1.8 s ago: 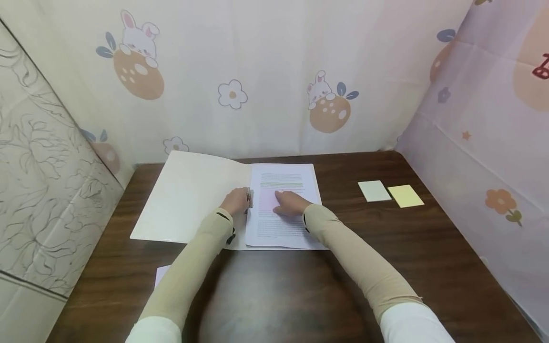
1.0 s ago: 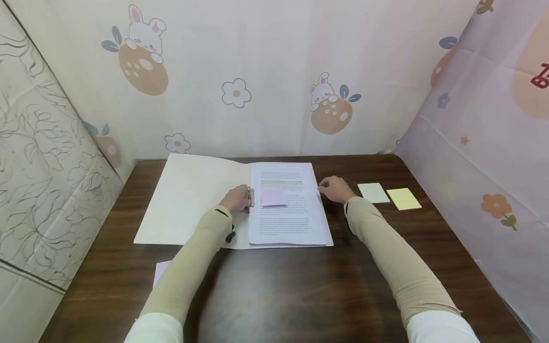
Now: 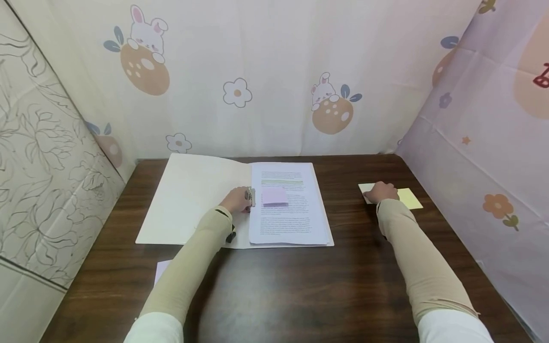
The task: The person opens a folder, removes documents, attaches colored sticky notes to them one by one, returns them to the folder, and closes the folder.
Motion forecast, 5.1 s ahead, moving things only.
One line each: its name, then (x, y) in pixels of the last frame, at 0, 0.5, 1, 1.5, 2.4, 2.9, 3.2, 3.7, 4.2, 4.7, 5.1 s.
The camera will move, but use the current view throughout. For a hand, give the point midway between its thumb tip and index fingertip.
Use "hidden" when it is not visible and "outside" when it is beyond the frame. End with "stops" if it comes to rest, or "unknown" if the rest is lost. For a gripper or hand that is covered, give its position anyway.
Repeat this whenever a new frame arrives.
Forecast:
green sticky note pad: (369, 191) (369, 192) (368, 194) (367, 195) (347, 191) (338, 191) (330, 191) (320, 192) (311, 191) (299, 195) (294, 197)
left hand: (257, 199) (256, 203) (256, 203) (257, 201) (257, 193) (259, 190) (263, 191) (271, 192) (277, 192) (282, 189) (289, 190)
right hand: (382, 194) (382, 197) (382, 196) (387, 194) (366, 186) (356, 187) (349, 187) (338, 187) (329, 187) (318, 190) (313, 193)

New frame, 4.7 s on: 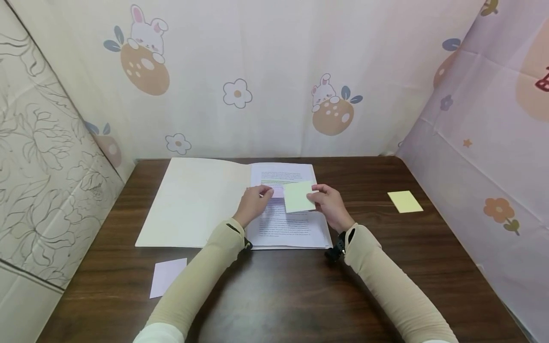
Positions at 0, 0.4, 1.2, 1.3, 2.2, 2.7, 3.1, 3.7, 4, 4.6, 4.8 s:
green sticky note pad: (298, 197) (293, 198) (286, 202) (285, 203) (284, 206) (287, 213) (286, 218) (265, 204) (251, 205) (236, 223) (230, 230)
single green sticky note: hidden hidden hidden hidden hidden (290, 206) (290, 209) (327, 176) (322, 181) (317, 184) (314, 187)
left hand: (281, 191) (288, 191) (289, 192) (289, 193) (288, 196) (296, 197) (296, 204) (270, 197) (256, 195) (241, 211) (236, 218)
right hand: (318, 192) (312, 194) (298, 201) (293, 205) (292, 207) (300, 202) (300, 205) (327, 178) (329, 185) (327, 193) (327, 194)

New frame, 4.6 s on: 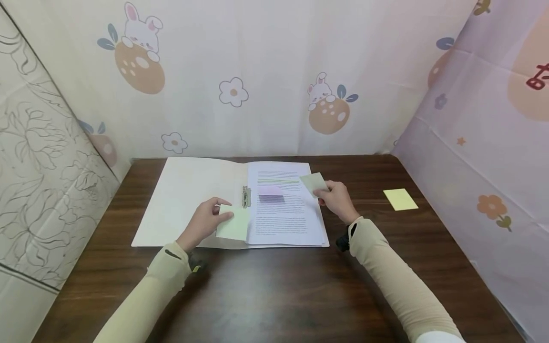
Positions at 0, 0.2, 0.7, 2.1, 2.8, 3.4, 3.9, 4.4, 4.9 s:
green sticky note pad: (233, 222) (226, 229) (216, 248) (205, 276) (198, 285) stops
single green sticky note: (313, 183) (310, 185) (308, 184) (308, 186) (307, 188) (303, 186) stops
left hand: (238, 210) (232, 217) (221, 237) (206, 269) (217, 259) (243, 232) (251, 214) (259, 206) (270, 198)

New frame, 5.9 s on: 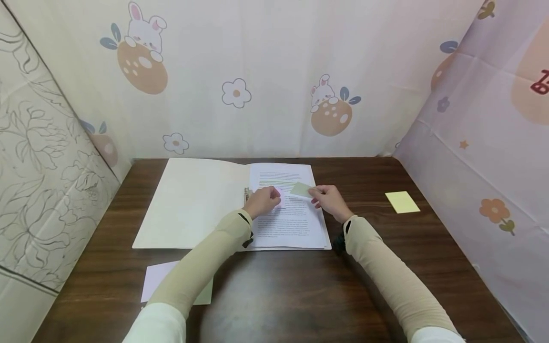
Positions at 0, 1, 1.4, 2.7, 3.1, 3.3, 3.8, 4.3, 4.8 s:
single green sticky note: (301, 190) (296, 200) (296, 206) stops
left hand: (288, 199) (297, 202) stops
right hand: (318, 192) (313, 204) (309, 212) (302, 204) (311, 203) (312, 203) (304, 204) (312, 203) (314, 204)

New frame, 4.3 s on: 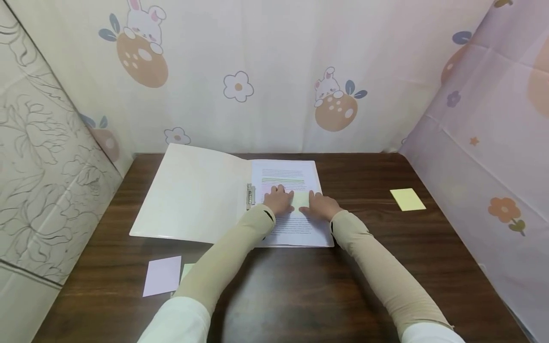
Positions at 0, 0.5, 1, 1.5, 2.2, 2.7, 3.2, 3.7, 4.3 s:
printed page with green highlighting: (290, 211) (290, 211) (290, 211) (290, 211) (290, 211) (290, 211) (290, 211) (289, 205) (283, 194)
left hand: (302, 200) (303, 201) (303, 202) (298, 204) (275, 193) (271, 199) (292, 234) (290, 237) (272, 223)
right hand: (315, 200) (317, 201) (318, 201) (319, 200) (328, 196) (344, 194) (345, 204) (335, 209) (333, 208)

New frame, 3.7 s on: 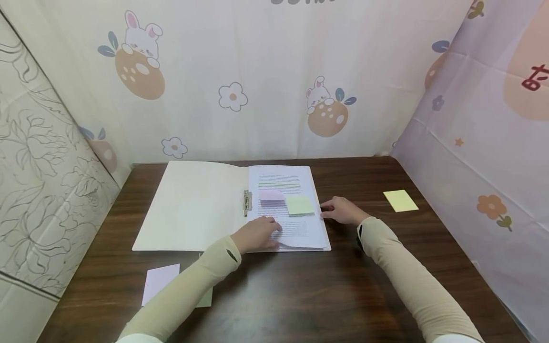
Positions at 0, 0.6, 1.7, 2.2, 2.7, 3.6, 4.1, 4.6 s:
single green sticky note: (299, 206) (295, 194) hidden hidden hidden hidden hidden hidden
printed page with green highlighting: (283, 207) (277, 196) (239, 188) (229, 194) (228, 191) (223, 199) stops
left hand: (286, 240) (268, 226) (229, 220) (226, 238) (273, 236) (271, 226) (267, 226) (266, 224)

